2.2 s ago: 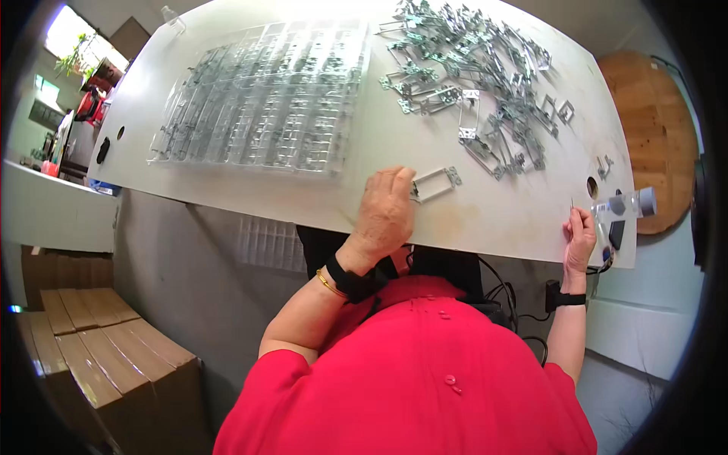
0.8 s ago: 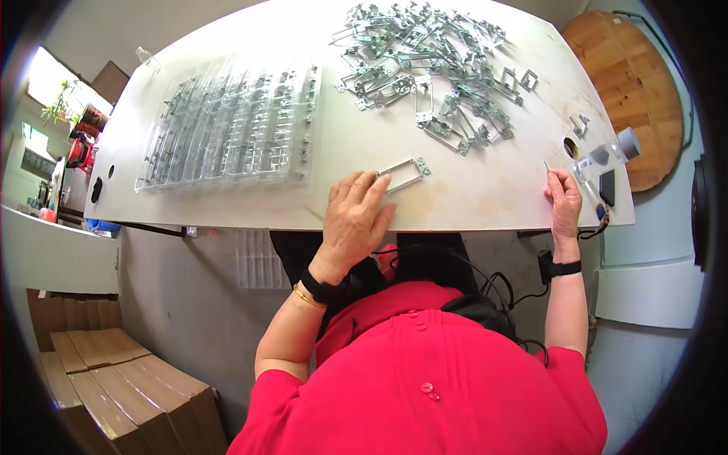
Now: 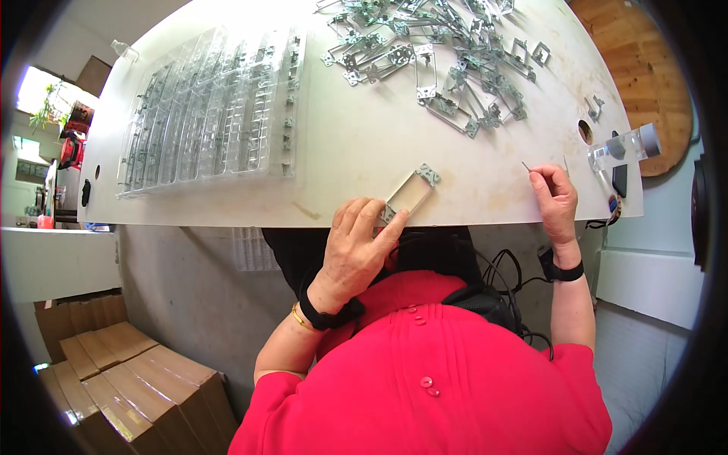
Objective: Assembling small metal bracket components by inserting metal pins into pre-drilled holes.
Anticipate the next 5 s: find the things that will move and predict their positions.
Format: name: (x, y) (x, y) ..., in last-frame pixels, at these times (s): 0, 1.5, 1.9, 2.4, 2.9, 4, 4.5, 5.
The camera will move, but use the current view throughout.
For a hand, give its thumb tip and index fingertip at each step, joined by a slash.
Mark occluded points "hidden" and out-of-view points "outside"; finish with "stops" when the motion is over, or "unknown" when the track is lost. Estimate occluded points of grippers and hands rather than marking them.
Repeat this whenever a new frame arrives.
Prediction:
rectangular metal bracket: (409, 195) (410, 165) stops
thin metal pin: (527, 167) (444, 156) stops
left hand: (385, 228)/(403, 210) (386, 184)/(384, 180) stops
right hand: (533, 175)/(534, 173) (454, 167)/(455, 158) (452, 170)/(452, 159) (453, 169)/(452, 160) (453, 167)/(453, 158) (452, 168)/(453, 157) (448, 172)/(450, 159) (456, 168)/(459, 163)

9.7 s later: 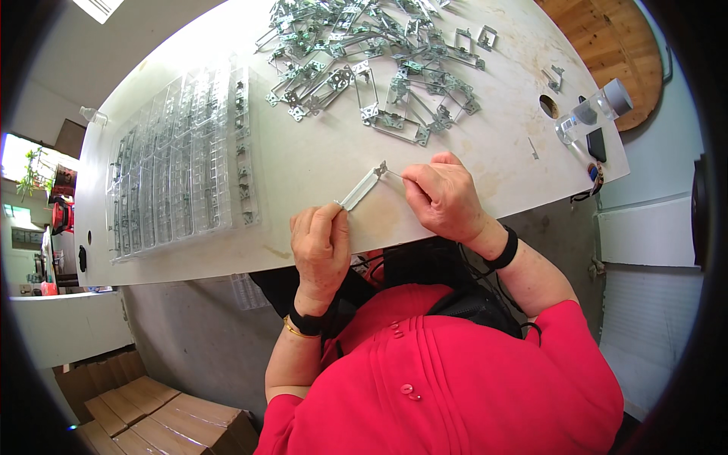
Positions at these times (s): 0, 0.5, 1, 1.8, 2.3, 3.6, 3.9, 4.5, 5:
thin metal pin: (395, 174) (394, 174) (392, 172) (388, 172) (386, 170) (388, 168) (388, 169) (441, 172) (453, 168)
left hand: (342, 212)/(339, 210) (342, 211)/(340, 211) (341, 211)/(339, 212) (342, 213)/(340, 213) (343, 213)/(340, 215) (341, 212)/(340, 214) (341, 212)/(339, 213) (336, 215)/(322, 201) (355, 187)/(352, 175)
right hand: (410, 181)/(412, 180) (408, 177)/(410, 179) (407, 176)/(408, 177) (402, 174)/(404, 177) (399, 174)/(399, 176) (400, 173)/(402, 173) (400, 172)/(402, 175) (455, 177)/(456, 176) (464, 170)/(467, 168)

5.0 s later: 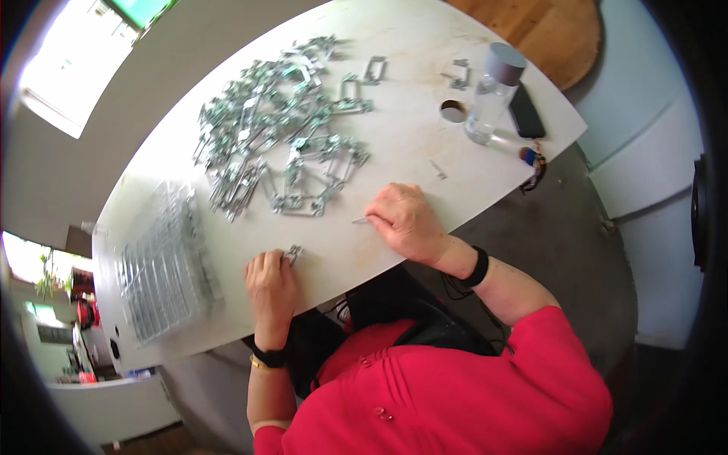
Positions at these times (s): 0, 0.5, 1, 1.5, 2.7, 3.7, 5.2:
rectangular metal bracket: (288, 257) (295, 244) (280, 247) (285, 264) stops
thin metal pin: (361, 221) (364, 217) (365, 218) (366, 214) (298, 245) (301, 242) (305, 247)
left hand: (285, 261)/(280, 252) (298, 249)/(295, 243) (266, 258)/(261, 259) (281, 287)/(273, 286) stops
right hand: (373, 218)/(374, 216) (379, 216)/(379, 215) (381, 217)/(380, 215) (383, 214)/(380, 212) (312, 247)/(302, 244) (315, 244)/(308, 243) (317, 248)/(313, 248)

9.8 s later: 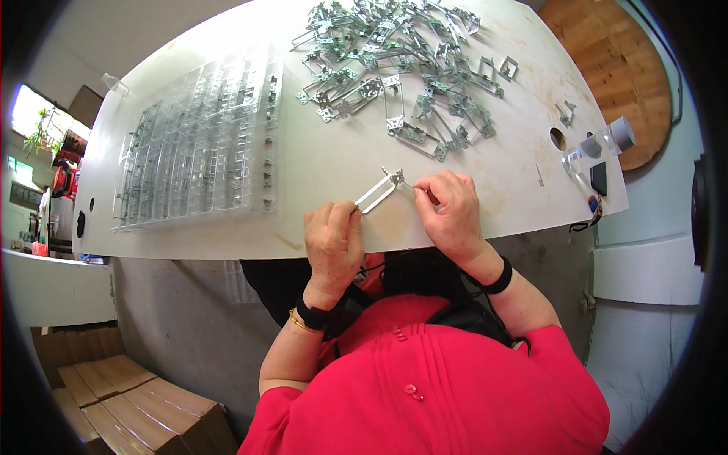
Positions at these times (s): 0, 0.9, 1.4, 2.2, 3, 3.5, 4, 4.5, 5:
rectangular metal bracket: (377, 195) (393, 196) (391, 198) (389, 197) (384, 197) (383, 196) (379, 200) (377, 197) (376, 203)
thin metal pin: (408, 185) (423, 185) (422, 186) (422, 185) (414, 185) (416, 185) (412, 192) (414, 193) (422, 185)
left hand: (356, 213)/(355, 210) (374, 209)/(368, 208) (373, 213)/(366, 213) (370, 214)/(367, 216) (368, 211)/(363, 210) (366, 212)/(362, 214) (358, 219)/(357, 215) (356, 215)/(354, 213) (351, 224)/(351, 216)
right hand: (419, 193)/(420, 191) (433, 190)/(430, 186) (436, 192)/(431, 187) (436, 191)/(432, 188) (427, 191)/(426, 189) (428, 191)/(426, 189) (427, 197)/(427, 196) (430, 199)/(430, 199) (436, 193)/(436, 193)

